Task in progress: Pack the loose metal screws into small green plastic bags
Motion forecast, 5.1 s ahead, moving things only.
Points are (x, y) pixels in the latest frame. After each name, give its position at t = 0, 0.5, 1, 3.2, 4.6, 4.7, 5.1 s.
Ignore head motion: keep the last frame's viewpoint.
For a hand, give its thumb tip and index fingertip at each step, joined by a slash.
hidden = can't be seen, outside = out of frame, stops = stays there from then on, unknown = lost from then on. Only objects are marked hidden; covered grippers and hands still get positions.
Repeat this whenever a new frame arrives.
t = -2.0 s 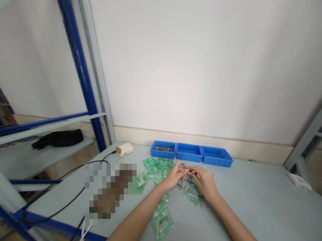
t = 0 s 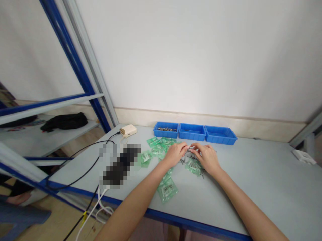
pile of small green plastic bags: (160, 147) (160, 147) (162, 147) (153, 153) (154, 148) stops
left hand: (188, 147)/(186, 154) (154, 128)/(157, 136) (174, 152)/(172, 141) unknown
right hand: (191, 149)/(190, 148) (178, 140)/(180, 143) (181, 140)/(180, 139) (157, 148)/(152, 136) (196, 154)/(195, 152) stops

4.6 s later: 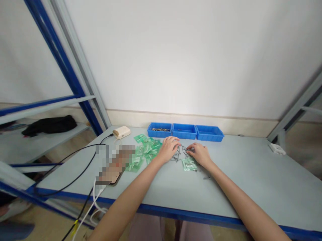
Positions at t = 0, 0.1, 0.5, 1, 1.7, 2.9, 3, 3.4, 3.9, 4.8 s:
small metal screw: hidden hidden (185, 147) (188, 150) (187, 149) (184, 148) (183, 148) (186, 149) (186, 148) (187, 128)
left hand: (178, 144)/(181, 145) (179, 147)/(182, 148) (185, 150)/(186, 145) (186, 152)/(189, 151) (186, 152)/(184, 151) (184, 147)/(182, 153) (183, 146)/(181, 154) (186, 147)/(185, 151) (186, 147)/(185, 148) (173, 136)/(173, 145)
right hand: (188, 151)/(188, 149) (188, 151)/(187, 150) (186, 150)/(187, 149) (188, 152)/(191, 147) (187, 148)/(187, 150) (186, 150)/(185, 151) (185, 151)/(185, 151) (187, 149)/(187, 152) (188, 149)/(186, 150) (186, 128)/(186, 128)

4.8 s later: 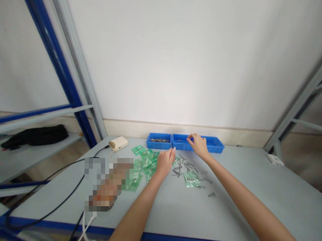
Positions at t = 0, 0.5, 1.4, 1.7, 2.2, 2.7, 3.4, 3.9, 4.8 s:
left hand: (174, 148)/(175, 157) (180, 153)/(178, 157) (181, 157)/(182, 159) (181, 155)/(181, 158) (185, 157)/(184, 160) (185, 156)/(184, 161) (185, 159)/(183, 158) (186, 159)/(185, 157) (187, 159)/(186, 159)
right hand: (187, 139)/(187, 139) (184, 161)/(185, 161) (185, 157)/(184, 155) (184, 158)/(184, 157) (186, 158)/(187, 158) (185, 162)/(186, 159) (186, 162)/(185, 159) (186, 162)/(187, 166) (187, 159)/(187, 161)

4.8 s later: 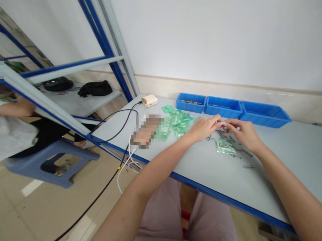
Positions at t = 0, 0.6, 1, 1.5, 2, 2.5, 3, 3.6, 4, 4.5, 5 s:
small metal screw: (222, 123) (223, 123) (218, 125) (219, 95) hidden hidden hidden hidden hidden hidden hidden
small metal screw: hidden hidden hidden hidden (217, 128) (220, 123) (219, 123) (221, 124) (222, 123) stops
left hand: (223, 124)/(219, 124) (221, 123)/(219, 126) (213, 116)/(205, 128) (206, 113)/(204, 119) (210, 115)/(208, 116) (215, 123)/(214, 116) (216, 126)/(212, 126) (219, 126)/(215, 124) (222, 126)/(218, 124) (222, 125)/(218, 125) (223, 127)/(220, 123)
right hand: (223, 124)/(220, 127) (222, 125)/(220, 124) (221, 126)/(217, 126) (221, 96)/(218, 93) (218, 129)/(216, 128) (221, 124)/(220, 125) (223, 124)/(220, 125) (223, 126)/(221, 125) (224, 126)/(221, 127) (224, 127)/(221, 126) (226, 125)/(223, 125)

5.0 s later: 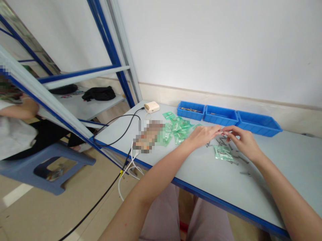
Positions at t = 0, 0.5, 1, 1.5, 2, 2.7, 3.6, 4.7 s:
left hand: (221, 134)/(218, 130) (220, 134)/(217, 132) (219, 132)/(215, 133) stops

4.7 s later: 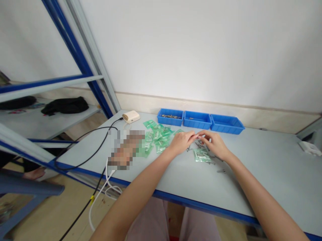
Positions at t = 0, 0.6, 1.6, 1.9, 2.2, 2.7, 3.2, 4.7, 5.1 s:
small metal screw: (198, 136) (201, 111) hidden hidden hidden hidden hidden hidden hidden
left hand: (197, 136)/(194, 139) (170, 141)/(171, 142) (117, 178)/(117, 163) (126, 168)/(127, 153) (166, 152)/(168, 150) (199, 142)/(198, 138) (201, 141)/(197, 141) stops
right hand: (198, 137)/(196, 136) (200, 112)/(200, 112) (204, 147)/(203, 143) (203, 144)/(202, 145) (204, 143)/(202, 144) (203, 143)/(201, 145) (203, 141)/(202, 141) stops

